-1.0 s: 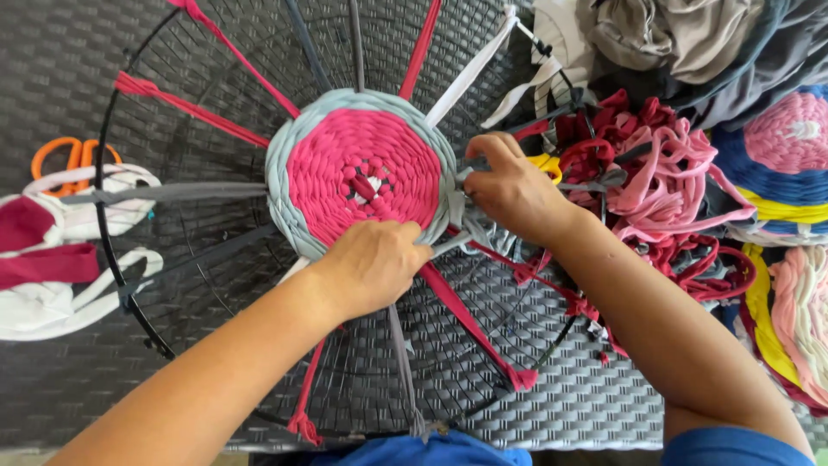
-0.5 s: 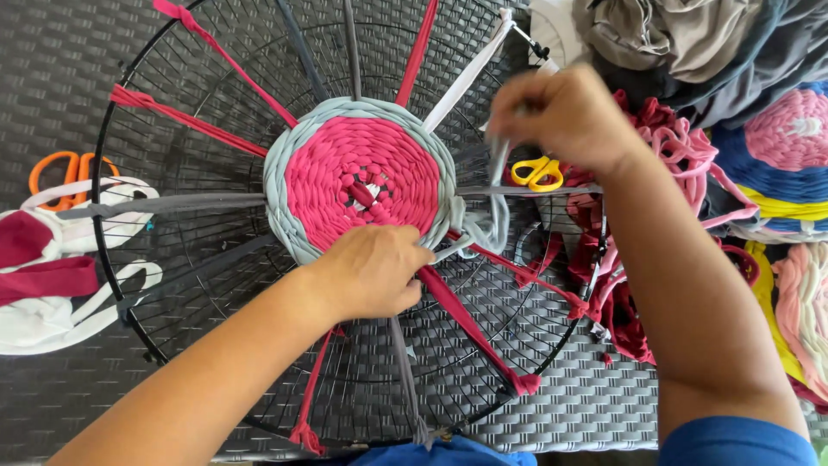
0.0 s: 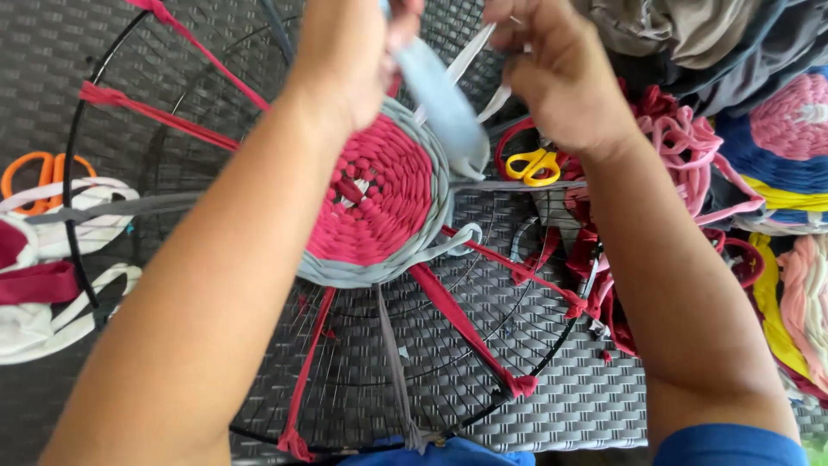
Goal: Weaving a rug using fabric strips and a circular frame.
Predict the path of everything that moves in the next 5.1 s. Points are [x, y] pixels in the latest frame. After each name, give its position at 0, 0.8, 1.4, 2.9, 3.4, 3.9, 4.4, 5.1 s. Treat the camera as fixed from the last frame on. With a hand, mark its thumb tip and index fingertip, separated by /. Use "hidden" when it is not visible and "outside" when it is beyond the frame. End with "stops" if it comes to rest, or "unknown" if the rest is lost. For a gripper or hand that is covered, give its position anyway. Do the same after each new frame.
light blue-gray fabric strip: [440, 101] [368, 74] [448, 158] [455, 91] [445, 149] [435, 126] [427, 144] [437, 135]
left hand: outside/[426, 26] [333, 19]/[353, 40] [417, 139]/[419, 146] [429, 79]/[428, 13] [433, 99]/[438, 95] [416, 70]/[416, 58] [373, 105]/[349, 76] [404, 127]/[383, 107]
right hand: [508, 88]/[473, 42] [456, 172]/[452, 165] [497, 150]/[506, 142] [507, 45]/[512, 39] [473, 122]/[472, 114] [465, 102]/[452, 74] [450, 141]/[449, 149] [462, 104]/[456, 95]

